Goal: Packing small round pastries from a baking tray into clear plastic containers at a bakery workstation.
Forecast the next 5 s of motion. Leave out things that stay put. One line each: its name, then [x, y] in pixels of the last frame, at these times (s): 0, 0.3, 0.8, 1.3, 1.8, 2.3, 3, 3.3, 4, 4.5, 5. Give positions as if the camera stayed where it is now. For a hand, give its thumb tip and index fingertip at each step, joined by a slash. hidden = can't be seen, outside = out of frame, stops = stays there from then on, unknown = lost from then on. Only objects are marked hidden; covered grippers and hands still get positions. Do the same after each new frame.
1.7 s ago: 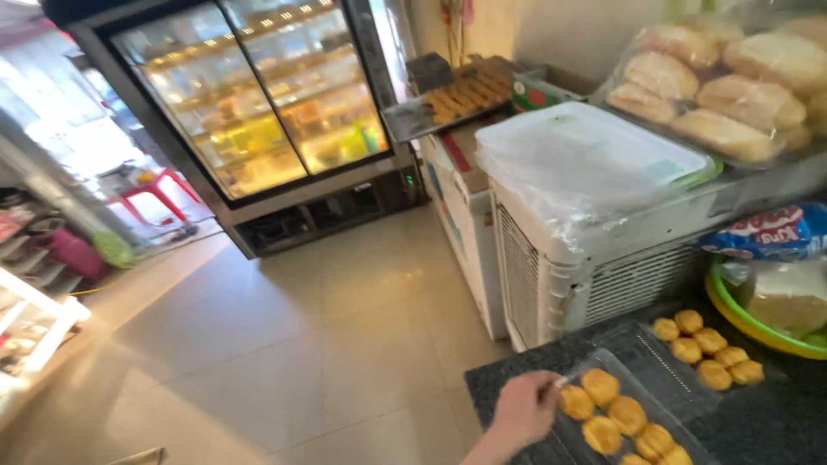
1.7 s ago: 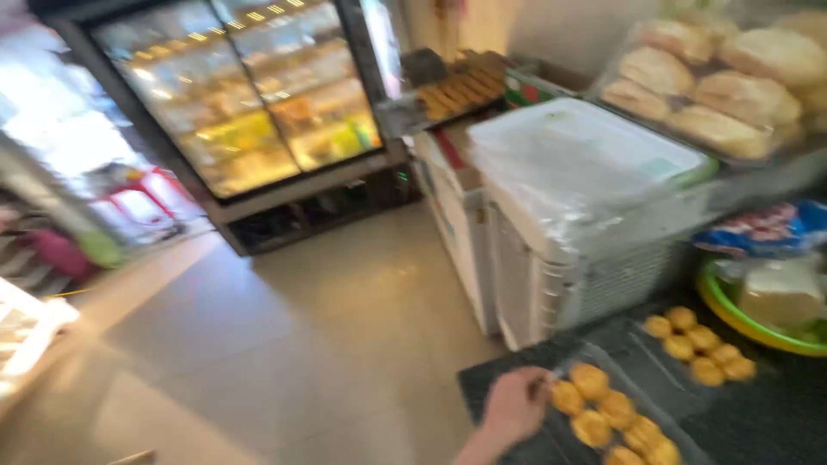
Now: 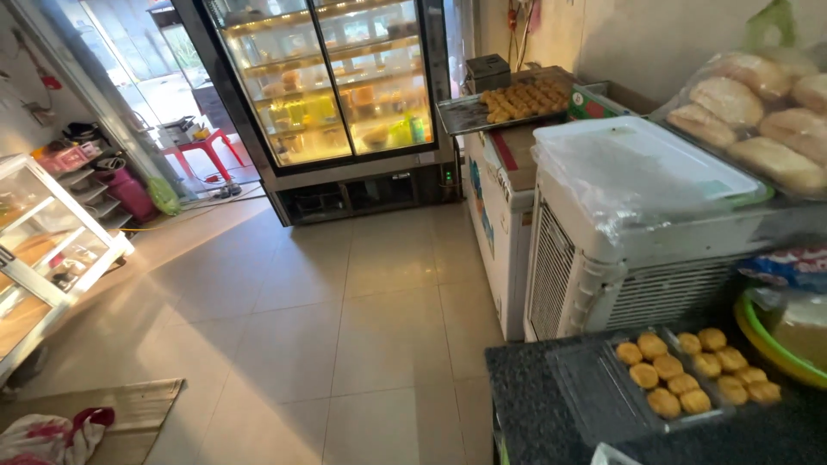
stack of clear plastic containers: [614, 456] outside outside outside [645, 426] outside outside outside outside outside outside

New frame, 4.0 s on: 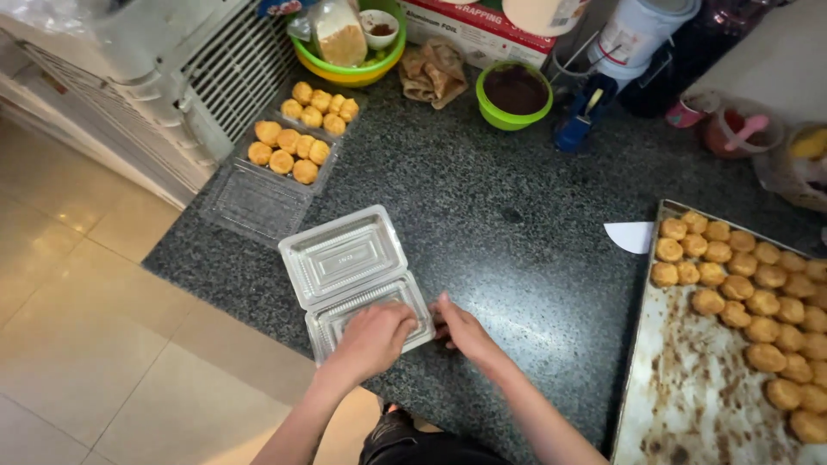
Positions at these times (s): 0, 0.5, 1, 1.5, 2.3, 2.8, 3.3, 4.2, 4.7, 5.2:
stack of clear plastic containers: [358, 289] [358, 289] [368, 300] [389, 265] stops
clear plastic clamshell container: hidden hidden [375, 201] [545, 328] [559, 342] stops
round golden pastry: hidden hidden [786, 392] [786, 392] [786, 392] [787, 393] [720, 371] [536, 310] stops
round golden pastry: hidden hidden [818, 423] [818, 423] outside [797, 454] [738, 429] [561, 316] stops
left hand: [415, 321]/[413, 331] [404, 292]/[406, 299] [402, 237]/[399, 220] [533, 405]/[559, 403] [770, 411]/[761, 393] [805, 409]/[805, 390] [738, 381]/[743, 352] [546, 312]/[551, 301] [645, 293]/[648, 281] [682, 286]/[681, 272]
right hand: [444, 295]/[424, 310] [420, 315]/[430, 309] [416, 303]/[429, 309] [666, 432]/[664, 426] [818, 428]/outside [784, 448]/[787, 444] [741, 424]/[741, 423] [554, 315]/[563, 304] [673, 312]/[683, 308] [716, 310]/[727, 292]

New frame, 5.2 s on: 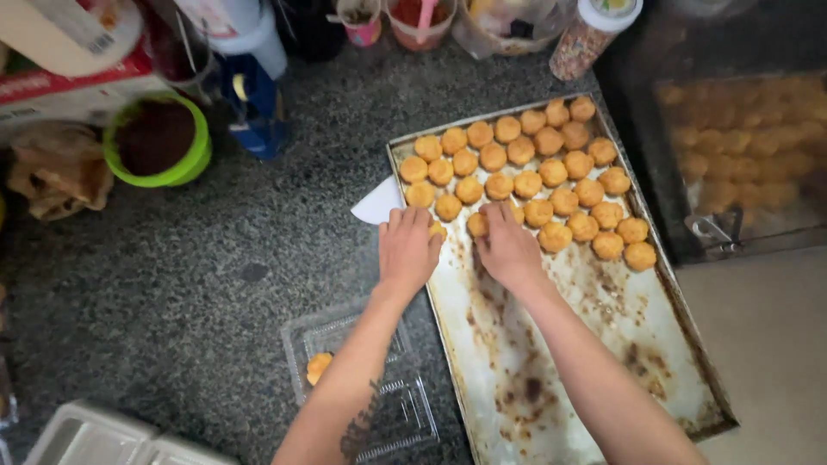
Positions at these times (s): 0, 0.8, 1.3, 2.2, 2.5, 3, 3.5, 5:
round golden pastry: [433, 231] [311, 337] [318, 336] [313, 340] stops
round golden pastry: [479, 225] [396, 331] [381, 347] stops
round golden pastry: [447, 207] [447, 207] [447, 207] [446, 201] [418, 238] [344, 331] hidden hidden
round golden pastry: [512, 214] [512, 214] [512, 214] [508, 213] [501, 224] [466, 308] [478, 291] [426, 315]
round golden pastry: [420, 195] [420, 195] [420, 195] [420, 195] [420, 195] [420, 195] [420, 195] [403, 318]
left hand: [439, 240]/[429, 227] [303, 349]/[281, 325] [315, 350]/[302, 341] [452, 215]/[452, 199] [428, 247]/[414, 213] [353, 338]/[335, 331] [408, 238]/[401, 209] [393, 332]/[390, 306]
right hand: [480, 240]/[481, 213] [380, 354]/[387, 316] [370, 377]/[367, 340] [506, 229]/[508, 199] [499, 239]/[497, 209] [448, 321]/[466, 298] [469, 302]/[479, 277] [416, 348]/[421, 301]

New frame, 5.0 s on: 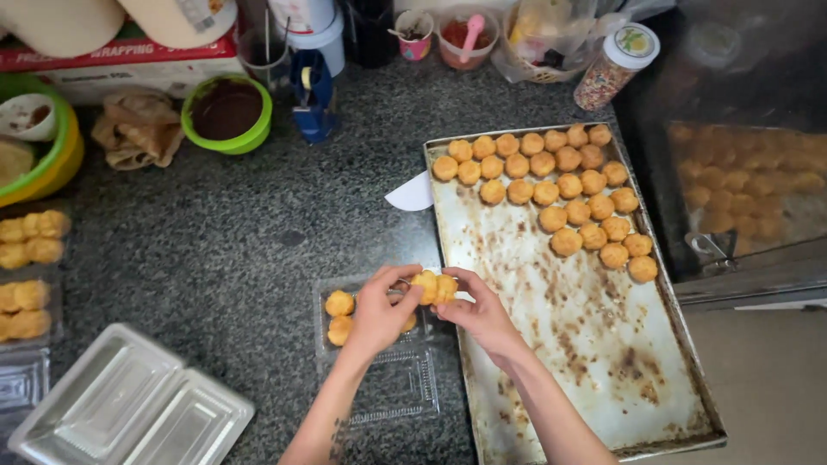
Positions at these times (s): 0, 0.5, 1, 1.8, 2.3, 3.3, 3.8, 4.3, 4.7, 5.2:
stack of clear plastic containers: [136, 407] [136, 407] [136, 407] [136, 407] [136, 407] [181, 411] [224, 387] [159, 402] [156, 405] [126, 425]
clear plastic clamshell container: [377, 349] [377, 349] [377, 349] [374, 344] [371, 352] [6, 438] [32, 418] [3, 421] stops
round golden pastry: [445, 289] [418, 291] [402, 287] outside stops
round golden pastry: [425, 287] [405, 290] [400, 295] outside stops
left hand: [419, 289]/[418, 268] [395, 295]/[395, 276] [384, 302]/[385, 260] [376, 330]/[373, 326] [309, 363]/[308, 345] outside outside outside/[215, 459] outside [172, 464]/[174, 453]
right hand: [437, 308]/[444, 271] [414, 312]/[422, 272] [411, 305]/[403, 274] [415, 298]/[418, 270] [415, 321]/[412, 303] [249, 394]/[260, 374] [291, 391]/[307, 371] [265, 387]/[278, 356] [287, 402]/[291, 389] [231, 449]/[227, 443]

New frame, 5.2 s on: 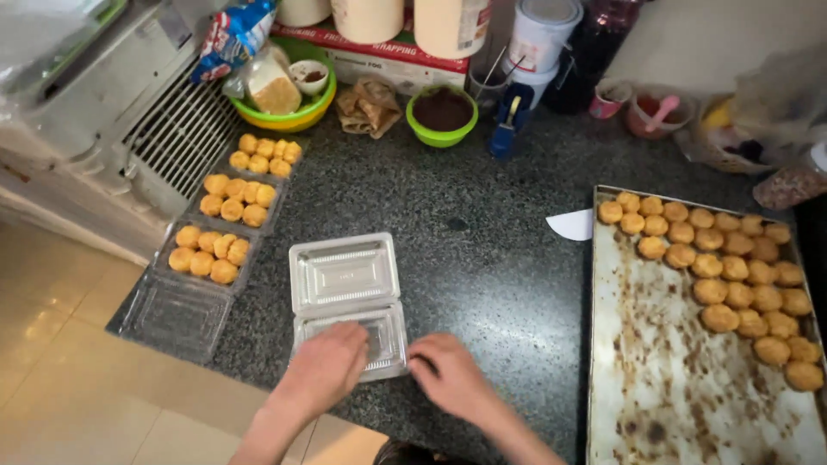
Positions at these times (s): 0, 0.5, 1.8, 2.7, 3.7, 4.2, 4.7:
stack of clear plastic containers: [346, 307] [351, 319] [380, 280] stops
clear plastic clamshell container: hidden [365, 214] [518, 330] stops
round golden pastry: [720, 318] [720, 318] [726, 317] [518, 272] [494, 303] stops
round golden pastry: [752, 323] [752, 323] [775, 349] [624, 302] [519, 315] stops
round golden pastry: [709, 291] [709, 291] [709, 291] [709, 291] [709, 291] [710, 296] [578, 280]
left hand: [366, 352]/[363, 347] [366, 253]/[366, 243] [744, 328]/[742, 304] [532, 281]/[533, 245] [674, 293]/[677, 278] [718, 303]/[719, 284] [592, 280]/[579, 257]
right hand: [409, 362]/[403, 358] [370, 370]/[362, 345] [775, 351]/[797, 338] [629, 302]/[647, 281] [683, 328]/[692, 321] [754, 311]/[771, 305] [734, 300]/[752, 280]

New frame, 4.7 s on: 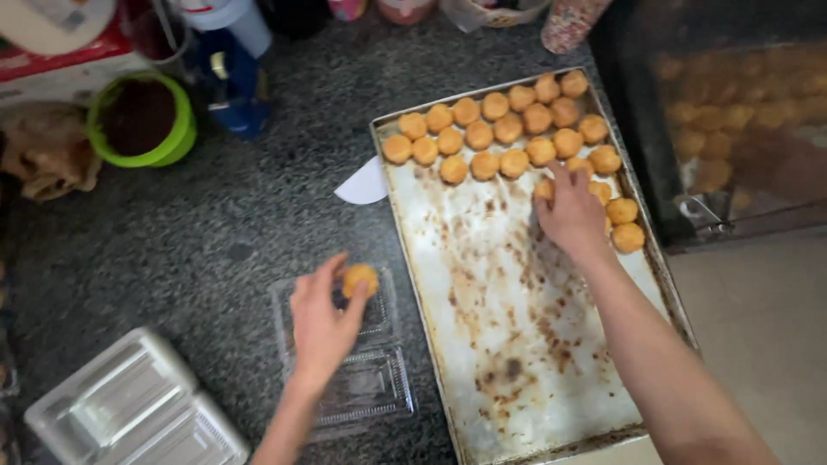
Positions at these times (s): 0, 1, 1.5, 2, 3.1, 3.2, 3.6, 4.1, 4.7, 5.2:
round golden pastry: [360, 280] hidden hidden [372, 325] [372, 325] [372, 325] [372, 325] hidden hidden hidden
round golden pastry: [545, 191] [326, 297] [305, 300] stops
round golden pastry: [454, 169] [454, 169] [454, 169] [454, 169] [318, 300] [327, 300] [332, 298] [338, 296] stops
round golden pastry: [485, 165] [485, 165] [485, 165] [485, 165] [485, 165] [485, 165] [485, 165] [485, 164] [481, 206] [478, 233]
round golden pastry: [628, 238] [628, 238] [628, 238] [628, 238] [628, 238] [628, 238] [628, 238] [628, 237] [608, 259] [567, 269]
left hand: [364, 285]/[345, 259] [276, 354]/[274, 335] [262, 352]/[257, 333] [445, 201]/[437, 175] [332, 309]/[310, 284] [340, 310]/[318, 288] [358, 288]/[343, 281] [491, 192]/[500, 158] [485, 214]/[483, 190] [479, 255]/[490, 221]
right hand: [540, 200]/[552, 166] [297, 308]/[325, 291] [300, 311]/[322, 294] [458, 270]/[473, 259] [446, 294]/[461, 269] [447, 295]/[463, 270] [455, 289]/[470, 271] [626, 230]/[638, 211] [597, 264]/[623, 241] [548, 283]/[569, 256]

